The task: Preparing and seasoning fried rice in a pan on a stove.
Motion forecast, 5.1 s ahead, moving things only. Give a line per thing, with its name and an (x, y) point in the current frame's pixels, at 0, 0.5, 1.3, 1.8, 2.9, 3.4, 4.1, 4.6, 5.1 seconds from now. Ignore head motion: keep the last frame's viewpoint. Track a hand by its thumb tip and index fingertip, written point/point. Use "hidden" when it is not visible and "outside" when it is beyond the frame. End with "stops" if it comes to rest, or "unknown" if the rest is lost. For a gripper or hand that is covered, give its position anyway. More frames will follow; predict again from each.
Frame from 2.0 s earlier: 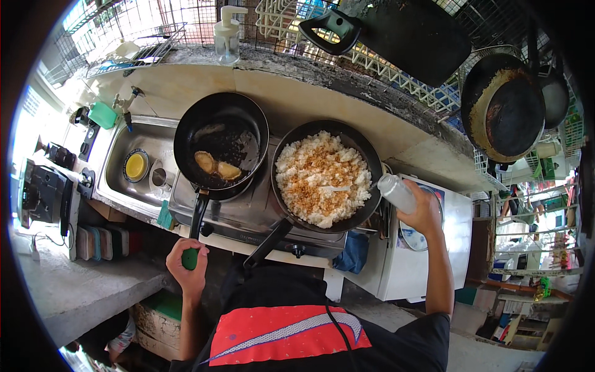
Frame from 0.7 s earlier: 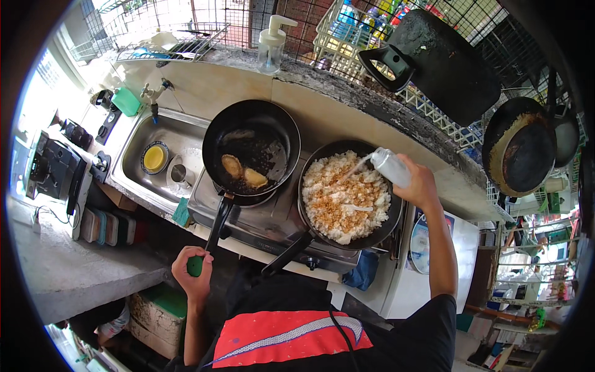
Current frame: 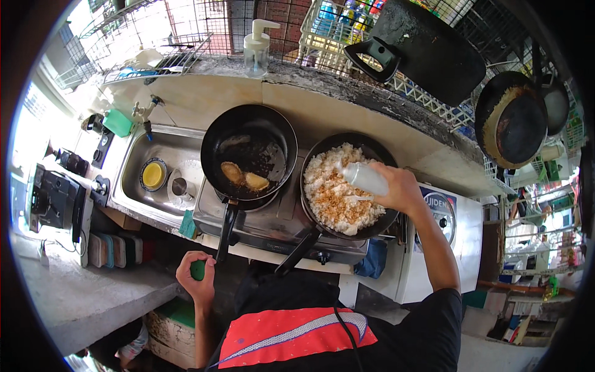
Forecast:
clear seasoning bottle: (366, 179) (383, 220) (402, 225) (405, 188) (350, 258) (281, 246) (146, 252) hidden hidden
green bottle cap: (198, 270) (192, 246) (203, 242) (215, 259) (347, 249) (258, 236) (112, 227) hidden hidden
left hand: (209, 259)/(205, 259) (206, 239)/(202, 238) (217, 236)/(213, 235) (228, 250)/(224, 249) (362, 244)/(361, 232) (284, 251)/(287, 233) (99, 270)/(100, 234) (150, 246)/(146, 233) (135, 238)/(128, 221)
right hand: (380, 193)/(375, 164) (389, 237)/(393, 209) (408, 240)/(415, 215) (407, 207)/(412, 181) (332, 266)/(348, 235) (266, 270)/(268, 234) (157, 280)/(136, 201) unknown

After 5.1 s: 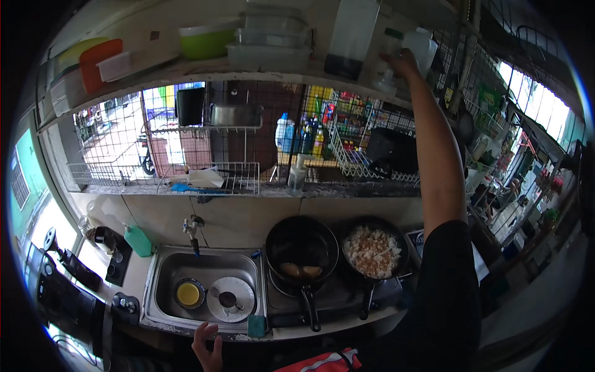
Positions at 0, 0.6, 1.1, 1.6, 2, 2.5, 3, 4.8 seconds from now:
metal tongs: hidden hidden (402, 248) (398, 249) (401, 254) (431, 282) (420, 264) (332, 264)
left hand: (220, 341)/(209, 327) (244, 336)/(235, 324) (274, 325)/(268, 315) (303, 343)/(293, 336) (308, 339)/(300, 332) (301, 327)/(294, 320) (262, 324)/(256, 316) (238, 339)/(234, 331)
right hand: (375, 54)/(395, 50) (459, 122)/(466, 108) (405, 259)/(407, 255) (401, 258)/(402, 256) (404, 261)/(406, 258) (422, 290)/(419, 295) (427, 272)/(415, 266) (344, 268)/(348, 259)

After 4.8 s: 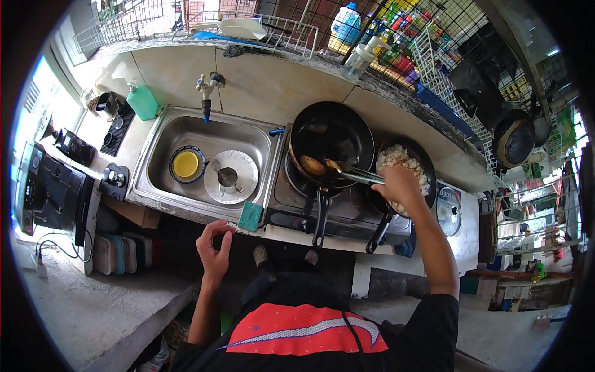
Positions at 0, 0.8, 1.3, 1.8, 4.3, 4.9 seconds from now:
metal tongs: (364, 177) (365, 166) (361, 172) (368, 163) (435, 215) hidden
white rice paddle: hidden hidden hidden hidden (425, 205) (409, 212)
left hand: (228, 233)/(226, 222) (364, 241)/(369, 241) (354, 228)/(354, 239) (356, 242)/(354, 254) (378, 233)/(376, 240) (379, 233)/(376, 237)
right hand: (375, 187)/(383, 179) (366, 177)/(360, 181) (360, 177)/(351, 179) (374, 177)/(362, 178) (431, 202)/(436, 201) (411, 215)/(416, 216)

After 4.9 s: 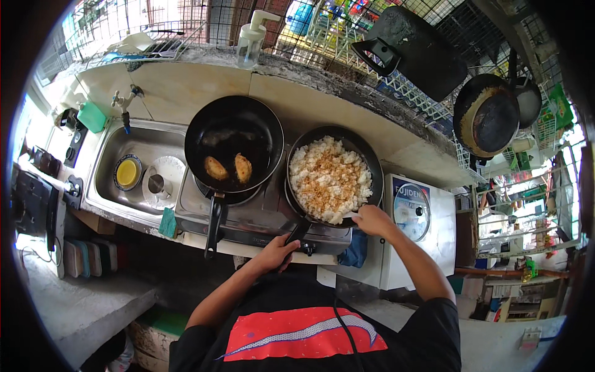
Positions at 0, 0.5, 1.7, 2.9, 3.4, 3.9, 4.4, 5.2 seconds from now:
white rice paddle: (351, 216) (337, 199) (350, 182) (358, 188) (359, 169) (352, 186) (352, 174) (350, 171)
left hand: (299, 242)/(298, 246) (302, 246)/(300, 252) (307, 251)/(299, 260) (316, 247)/(305, 253) (256, 245)/(279, 249) (300, 245)/(300, 252) stops
right hand: (352, 219)/(361, 219) (346, 200)/(351, 205) (367, 187)/(370, 186) (360, 184)/(362, 183) (368, 169)/(367, 167) (370, 189)/(368, 188) (354, 176)/(356, 177) (370, 172)/(371, 178)

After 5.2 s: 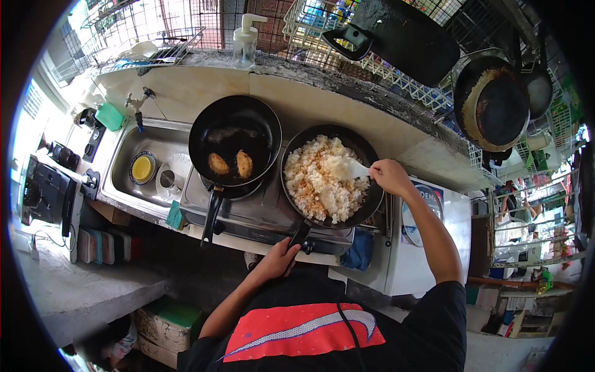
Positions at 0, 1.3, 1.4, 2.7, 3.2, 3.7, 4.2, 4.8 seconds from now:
white rice paddle: (351, 169) (344, 185) (349, 193) (345, 203) (354, 204) (361, 189) (347, 191) (357, 155)
pale yellow rice paddle: hidden hidden hidden (380, 169) (362, 139) (337, 155) (316, 168) (336, 146)
left hand: (300, 246)/(297, 251) (299, 247)/(294, 252) (297, 246)/(292, 253) (378, 180)/(379, 176) (354, 156)/(356, 149) (308, 161)/(305, 154) (308, 160)/(305, 158) (328, 148)/(322, 144)
right hand: (372, 170)/(374, 177) (356, 186)/(361, 196) (359, 191)/(365, 196) (351, 220)/(350, 217) (370, 215)/(369, 211) (366, 195)/(370, 196) (347, 192)/(356, 200) (372, 167)/(374, 169)

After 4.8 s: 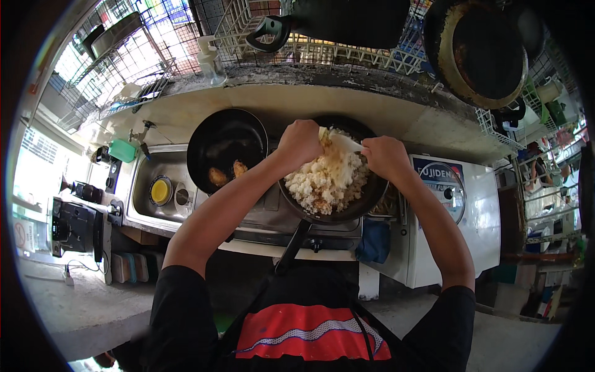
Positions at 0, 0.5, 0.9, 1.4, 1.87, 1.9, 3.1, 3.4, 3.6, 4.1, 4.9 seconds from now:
white rice paddle: (348, 144) (351, 141) (346, 146) (347, 167) (343, 175) (344, 175) (349, 165) (354, 146) (355, 154) (360, 155) (351, 151)
pale yellow rice paddle: (324, 139) (311, 155) (310, 152) (329, 166) (308, 166) (308, 165) (310, 168) (321, 141) (330, 143) (315, 160) (316, 141)
left hand: (314, 143)/(309, 140) (307, 140)/(302, 139) (311, 141)/(306, 138) (321, 169)/(318, 166) (296, 162)/(292, 158) (296, 162)/(291, 159) (310, 156)/(302, 157) (316, 149)/(309, 148) (322, 153)/(316, 149) (303, 155)/(301, 151) (312, 149)/(307, 146)
right hand: (366, 154)/(370, 154) (361, 147)/(364, 150) (350, 148)/(349, 151) (358, 174)/(352, 169) (357, 183)/(357, 181) (356, 183)/(356, 181) (356, 163)/(355, 169) (370, 151)/(371, 153) (367, 157)/(367, 159) (366, 151)/(369, 153) (357, 150)/(356, 152)

